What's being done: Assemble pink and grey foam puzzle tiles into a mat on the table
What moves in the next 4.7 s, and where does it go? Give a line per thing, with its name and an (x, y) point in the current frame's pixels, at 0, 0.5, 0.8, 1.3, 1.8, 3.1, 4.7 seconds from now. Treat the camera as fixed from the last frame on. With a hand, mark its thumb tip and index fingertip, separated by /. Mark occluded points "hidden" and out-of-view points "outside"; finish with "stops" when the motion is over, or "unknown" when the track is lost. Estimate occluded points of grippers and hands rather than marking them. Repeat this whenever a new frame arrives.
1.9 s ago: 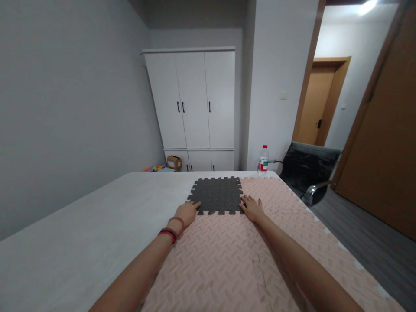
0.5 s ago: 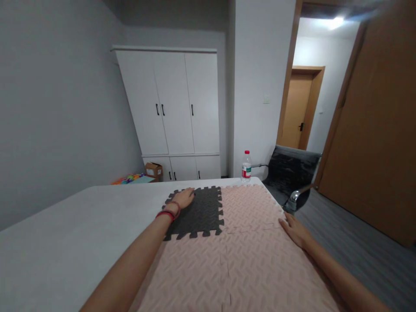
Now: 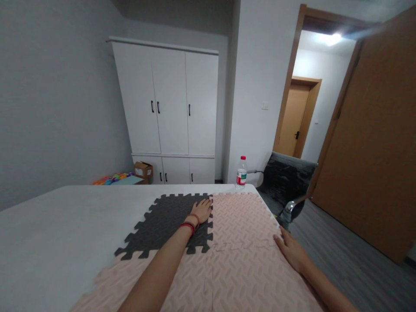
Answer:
left hand: (211, 211)/(211, 203) (200, 228)/(206, 214) (193, 248)/(196, 230) (200, 251)/(201, 232) (216, 245)/(218, 230) (110, 309)/(122, 280) outside
right hand: (276, 236)/(279, 226) (277, 237)/(278, 226) (278, 238)/(280, 229) (279, 239)/(281, 231) (279, 238)/(281, 229) (299, 283)/(289, 261) outside

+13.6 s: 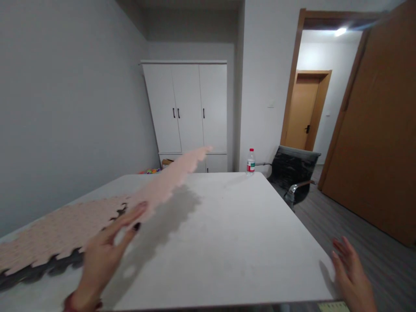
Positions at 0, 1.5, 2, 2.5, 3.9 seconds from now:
pink foam puzzle tile: (168, 182) hidden (266, 236) stops
pink foam puzzle tile: (58, 229) hidden hidden (199, 230) (195, 241)

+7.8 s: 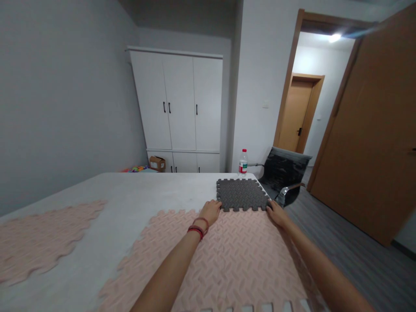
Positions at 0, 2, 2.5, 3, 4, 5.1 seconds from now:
pink foam puzzle tile: (39, 237) hidden (6, 249) (127, 178) (191, 194) (191, 194)
right hand: (269, 206)/(269, 200) (245, 207)/(252, 199) (245, 207)/(251, 199) unknown

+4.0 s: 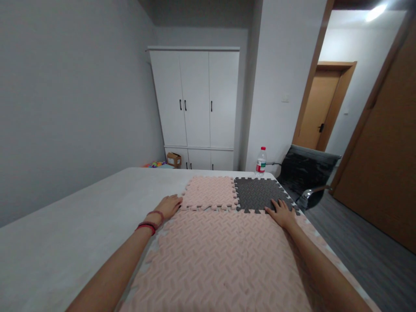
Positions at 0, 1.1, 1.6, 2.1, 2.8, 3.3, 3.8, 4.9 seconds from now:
right hand: (267, 208)/(273, 200) (233, 198)/(237, 196) (236, 205)/(239, 201) (236, 207)/(238, 203) (196, 205)/(203, 195) (224, 187)/(227, 180) (227, 182)/(229, 178) (198, 213)/(201, 201)

